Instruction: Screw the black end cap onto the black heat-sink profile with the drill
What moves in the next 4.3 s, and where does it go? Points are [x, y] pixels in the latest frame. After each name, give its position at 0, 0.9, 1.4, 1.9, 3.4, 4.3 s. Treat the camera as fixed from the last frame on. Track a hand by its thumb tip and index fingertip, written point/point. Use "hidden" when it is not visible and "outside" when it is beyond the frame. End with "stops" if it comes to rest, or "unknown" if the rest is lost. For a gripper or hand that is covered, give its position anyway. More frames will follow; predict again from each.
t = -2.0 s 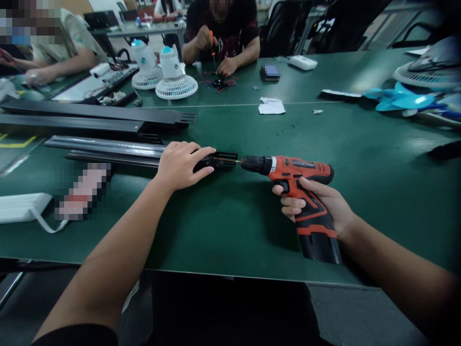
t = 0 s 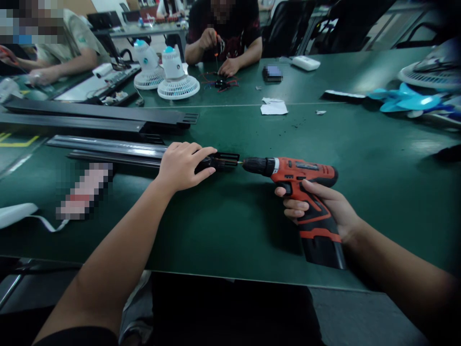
right hand: [298, 182]/[283, 189] [299, 182]/[283, 187] [299, 182]/[283, 189] [300, 183]/[284, 187] [301, 185]/[273, 186] [305, 185]/[285, 190]

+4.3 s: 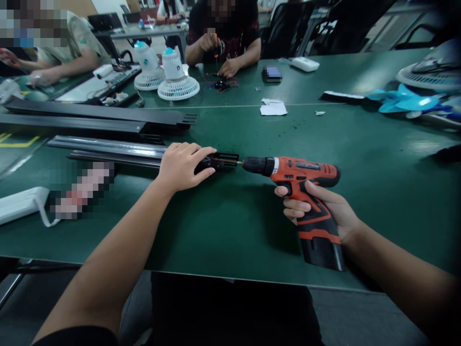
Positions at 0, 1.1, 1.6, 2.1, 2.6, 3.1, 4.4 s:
left hand: [214, 168]/[213, 151] [215, 170]/[209, 147] [214, 168]/[213, 150] [214, 168]/[213, 151] [215, 168]/[211, 146] [215, 170]/[208, 152] [210, 170]/[204, 153]
right hand: [304, 185]/[285, 190] [303, 181]/[282, 190] [302, 183]/[283, 190] [301, 183]/[284, 188] [302, 184]/[270, 188] [303, 183]/[285, 191] [306, 175]/[273, 185]

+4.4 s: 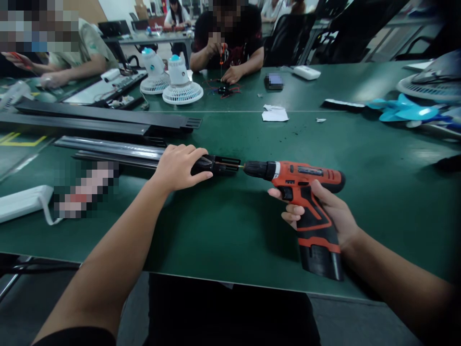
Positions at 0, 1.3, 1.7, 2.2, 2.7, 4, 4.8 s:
left hand: [212, 173]/[206, 156] [205, 173]/[204, 158] [200, 172]/[203, 158] [201, 172]/[202, 158] [200, 172]/[203, 158] [193, 166]/[201, 157] [191, 164]/[200, 157]
right hand: [306, 181]/[273, 190] [304, 188]/[280, 199] [303, 188]/[284, 195] [304, 189]/[274, 190] [301, 188]/[284, 190] [302, 189]/[286, 190] [299, 191]/[287, 196]

